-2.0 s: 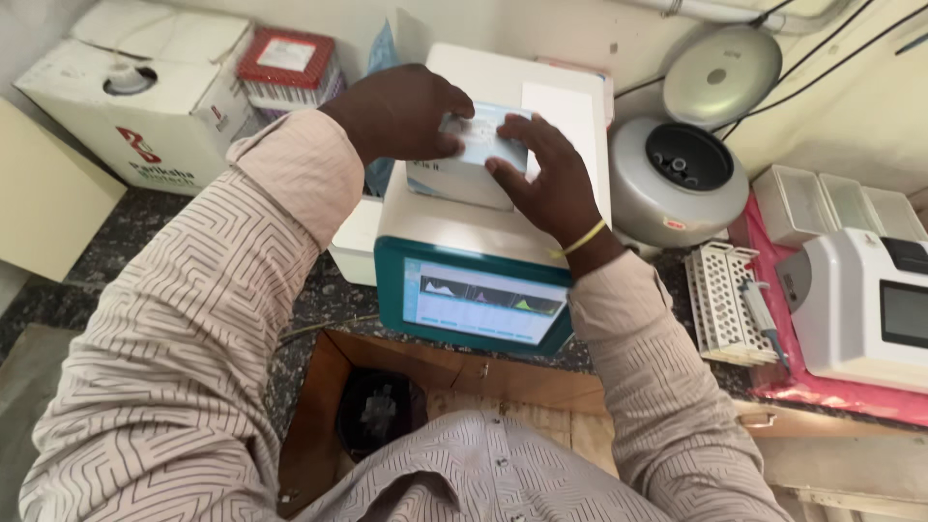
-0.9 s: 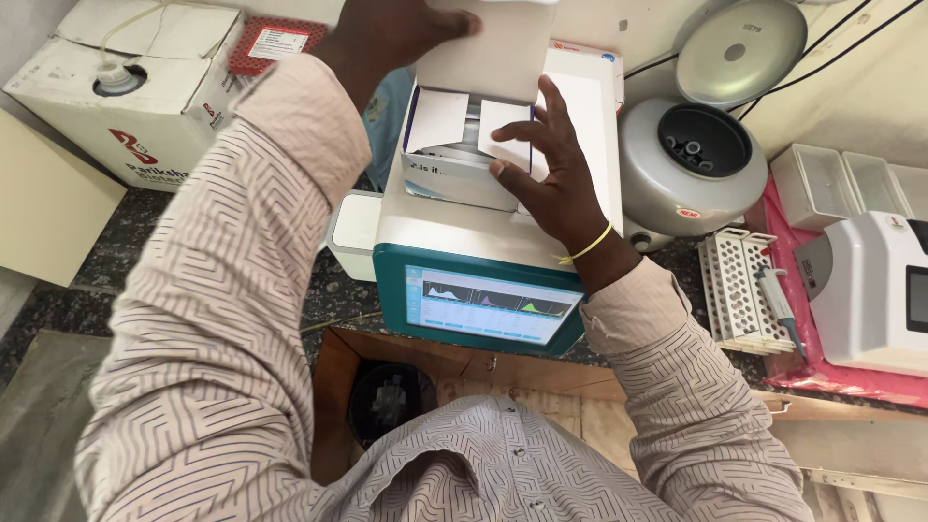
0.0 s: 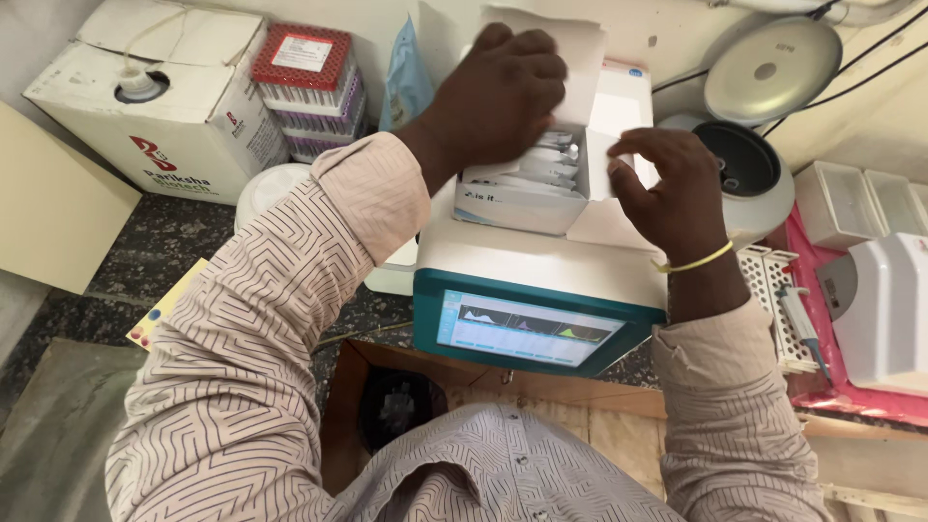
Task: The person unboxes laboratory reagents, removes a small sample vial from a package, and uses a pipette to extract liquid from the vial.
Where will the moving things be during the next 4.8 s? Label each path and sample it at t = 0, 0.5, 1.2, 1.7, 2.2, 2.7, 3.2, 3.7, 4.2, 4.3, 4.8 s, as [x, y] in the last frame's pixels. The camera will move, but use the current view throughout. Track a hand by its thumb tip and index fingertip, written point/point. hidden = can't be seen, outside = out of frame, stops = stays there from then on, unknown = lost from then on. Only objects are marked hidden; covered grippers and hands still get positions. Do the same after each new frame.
light blue test kit box: [522, 181] [517, 171] [527, 164] [529, 166] [537, 165] [544, 168] [540, 182] [539, 182] [532, 184] stops
white foil test pouch: hidden hidden hidden hidden hidden [642, 73] [708, 145] [655, 185] [652, 189] [652, 187] [656, 181]
left hand: [544, 115]/[539, 109] [528, 117]/[525, 106] [531, 125]/[544, 126] [527, 122]/[540, 126] [560, 126]/[538, 123] [562, 132]/[551, 120] [577, 138]/[588, 126] [582, 135]/[576, 132] [571, 145]/[571, 140] [571, 141]/[571, 140] [563, 146]/[557, 131]
right hand: [615, 164]/[617, 151] [607, 138]/[596, 123] [583, 115]/[577, 115] [575, 105]/[583, 95] [616, 39]/[618, 40] [619, 42]/[622, 43] [732, 105]/[737, 95] [656, 145]/[663, 132] [629, 169]/[660, 143] [627, 170]/[658, 142] [620, 175]/[655, 133]

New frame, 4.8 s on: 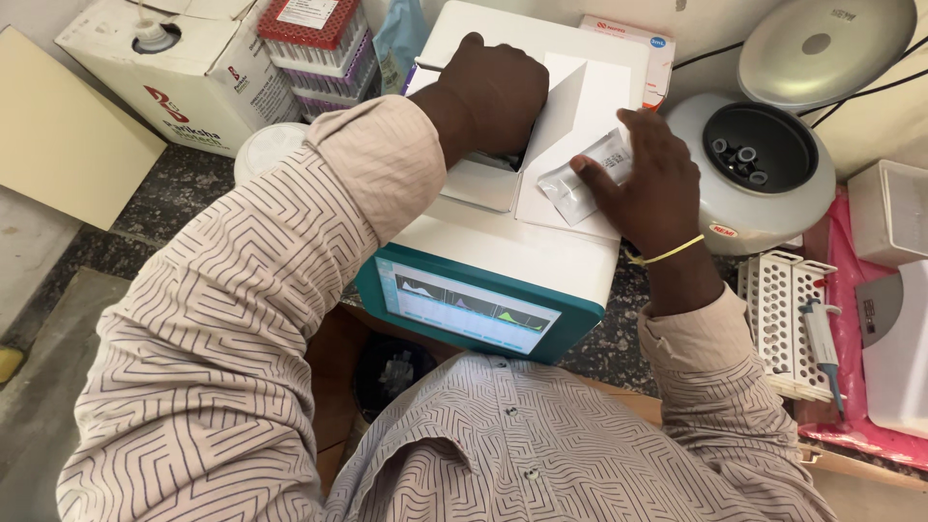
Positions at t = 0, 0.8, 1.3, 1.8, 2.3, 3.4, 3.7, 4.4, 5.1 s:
light blue test kit box: [476, 167] [465, 172] [449, 159] [453, 154] [450, 164] [451, 142] [441, 140] [457, 138] [469, 127]
white foil test pouch: [584, 178] [559, 177] [590, 199] stops
small white dropper bottle: hidden hidden hidden hidden hidden [624, 72] [508, 163] [621, 170] [553, 224]
left hand: [517, 127]/[514, 109] [515, 135]/[510, 125] [490, 114]/[499, 104] [478, 120]/[483, 119] [476, 110]/[470, 115] [417, 34]/outside outside [452, 151]/[463, 118] [458, 168]/[446, 89]
right hand: [579, 166]/[627, 119] [525, 196]/[551, 138] [548, 141]/[540, 139] [533, 105]/[515, 109] [501, 122]/[494, 123] [636, 54]/[622, 48] [513, 138]/[501, 125] [616, 167]/[611, 151] [548, 225]/[553, 188]

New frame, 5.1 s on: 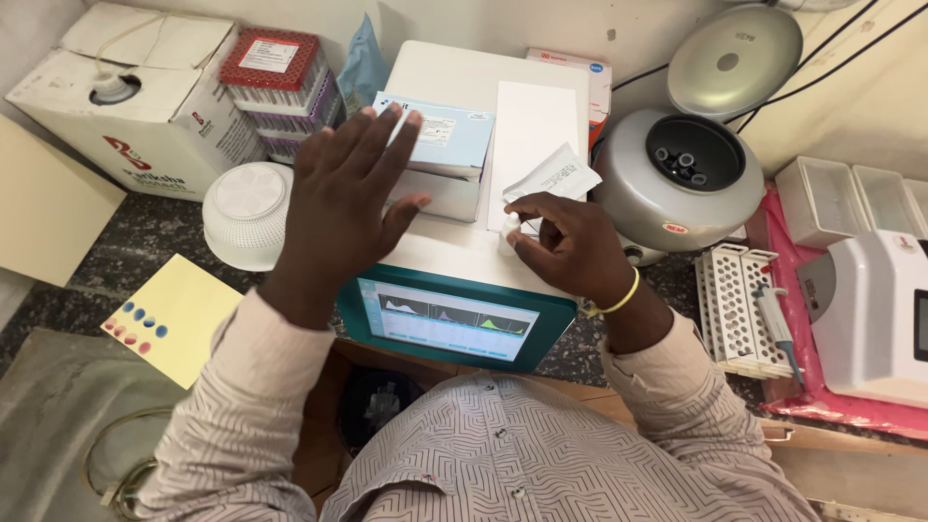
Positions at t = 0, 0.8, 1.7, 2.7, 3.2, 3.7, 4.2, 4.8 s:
light blue test kit box: [432, 155] [422, 200] stops
white foil test pouch: [552, 180] [548, 180] [446, 403] [417, 408] [398, 396] [430, 389] [428, 390] [442, 387]
left hand: [426, 192]/[410, 124] [258, 377]/[251, 370] [442, 384]/[461, 366] [412, 406]/[401, 410] [384, 372]/[385, 385] [358, 368]/[378, 364] [407, 408]/[407, 383] [396, 411]/[396, 389]
right hand: [513, 240]/[514, 207] [564, 208]/[539, 156] [470, 394]/[464, 405] [430, 407]/[430, 404] [403, 398]/[403, 405] [459, 393]/[460, 386] [461, 400]/[464, 384] [456, 398]/[465, 398]

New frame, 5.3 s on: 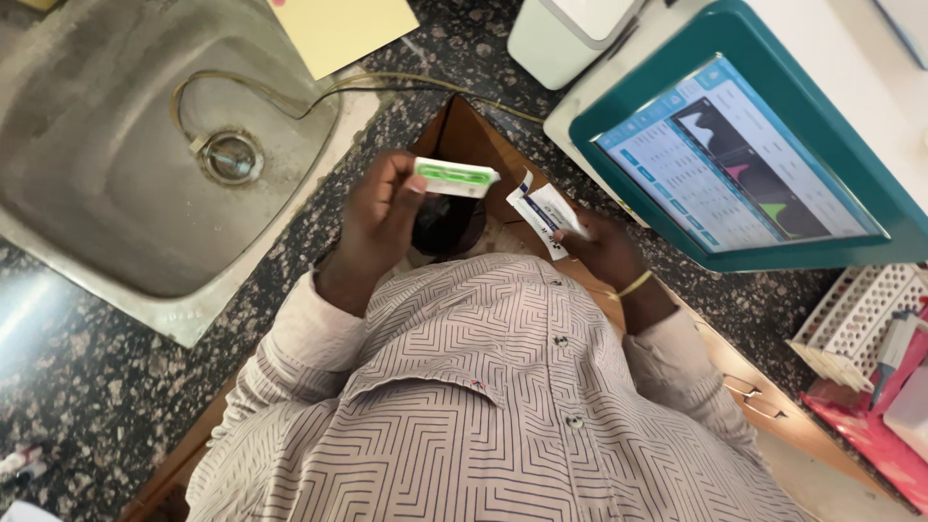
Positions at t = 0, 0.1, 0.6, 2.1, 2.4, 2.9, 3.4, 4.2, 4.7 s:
white foil test pouch: [550, 218] [529, 222] hidden hidden hidden hidden hidden hidden hidden
green and white test cassette: [454, 178] [421, 176] [352, 245] [805, 391] [770, 330] [776, 304] stops
left hand: [419, 179]/[427, 174] [391, 183]/[400, 178] [341, 259]/[342, 252] [654, 382]/[643, 363] [543, 375]/[529, 372] [575, 402]/[560, 411] [524, 348]/[517, 347] [850, 363]/[855, 362] [809, 378]/[807, 372]
right hand: [556, 239]/[561, 231] [535, 241]/[540, 229] [461, 229]/[468, 209] [765, 363]/[760, 351] [720, 301]/[713, 300] [753, 280]/[755, 271] [724, 276]/[720, 272] [869, 376]/[881, 361] [896, 363]/[910, 369]

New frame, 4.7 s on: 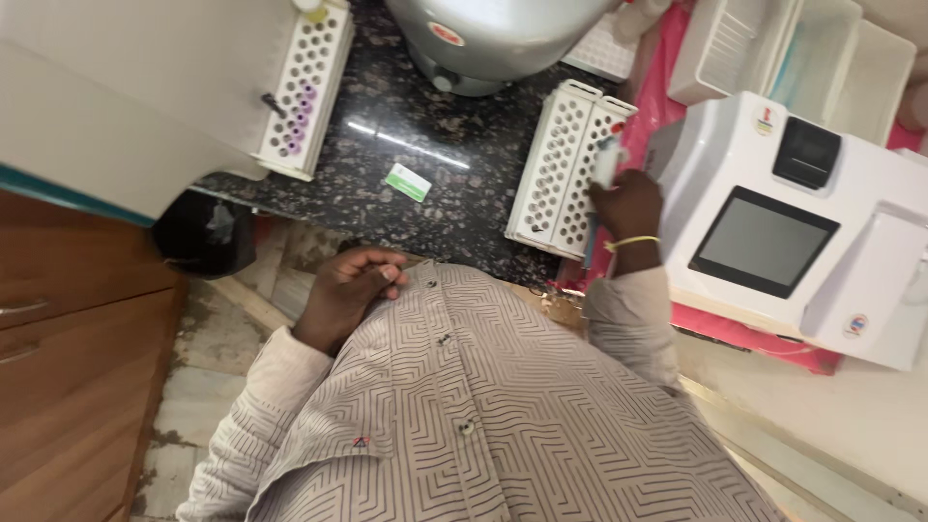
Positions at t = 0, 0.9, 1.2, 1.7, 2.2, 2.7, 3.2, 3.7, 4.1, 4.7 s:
white and blue micropipette: [605, 171] [548, 206] [519, 229] [492, 210] [404, 217] [378, 215] [365, 221] [377, 232] [371, 222] [370, 226]
clear pipette tip: hidden [398, 258] [362, 265] [297, 279] [222, 295] [206, 305] [205, 305] [213, 307] [189, 304] [211, 299]
left hand: [389, 271]/[399, 262] [390, 262]/[408, 268] [372, 264]/[383, 258] [317, 258]/[308, 252] [365, 271]/[339, 224] [326, 265]/[306, 233] [336, 261]/[313, 228] [345, 265]/[326, 232] [333, 258]/[322, 244] [346, 258]/[329, 221]
right hand: [593, 185]/[614, 184] [530, 240]/[521, 199] [494, 262]/[484, 224] [478, 238]/[475, 199] [417, 246]/[419, 183] [462, 173]/[466, 150] [455, 173]/[452, 158] [455, 159]/[461, 202] [448, 162]/[460, 196] [441, 187]/[443, 175]

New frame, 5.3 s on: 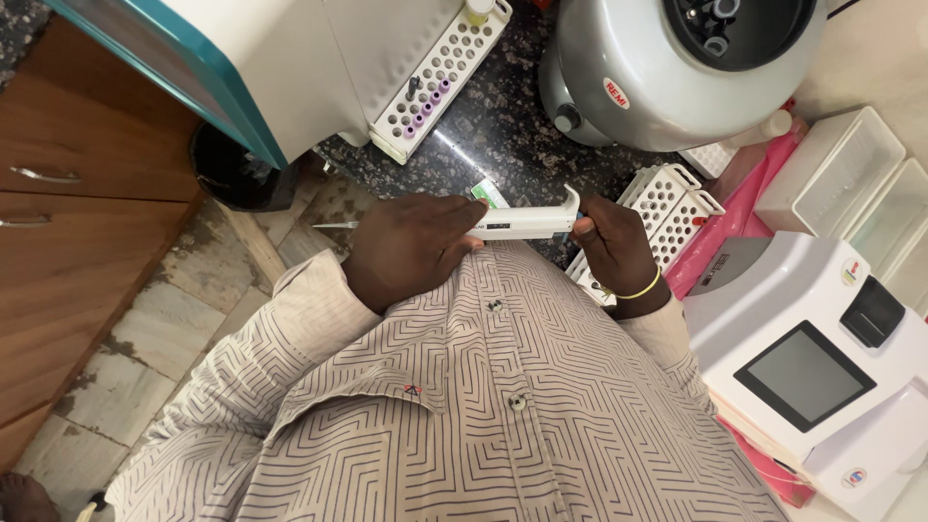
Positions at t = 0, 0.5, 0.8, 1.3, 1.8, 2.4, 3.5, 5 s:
white and blue micropipette: [496, 223] [496, 224] [497, 225] [507, 227] [562, 273] [643, 295] [816, 446] [754, 323]
clear pipette tip: [332, 225] [331, 225] [335, 227] [340, 224] [421, 220] hidden [689, 336] hidden
left hand: [481, 246]/[481, 208] [481, 247]/[484, 208] [485, 249]/[484, 209] [490, 252]/[492, 211] [538, 293]/[551, 245] [590, 309]/[602, 252] [629, 205]/[644, 200] [372, 185]/[379, 158]
right hand: [573, 218]/[573, 225] [579, 218]/[580, 235] [587, 218]/[576, 228] [604, 214]/[578, 233] [679, 302]/[616, 296] [769, 345]/[721, 326] outside/[897, 503] [873, 393]/[808, 325]

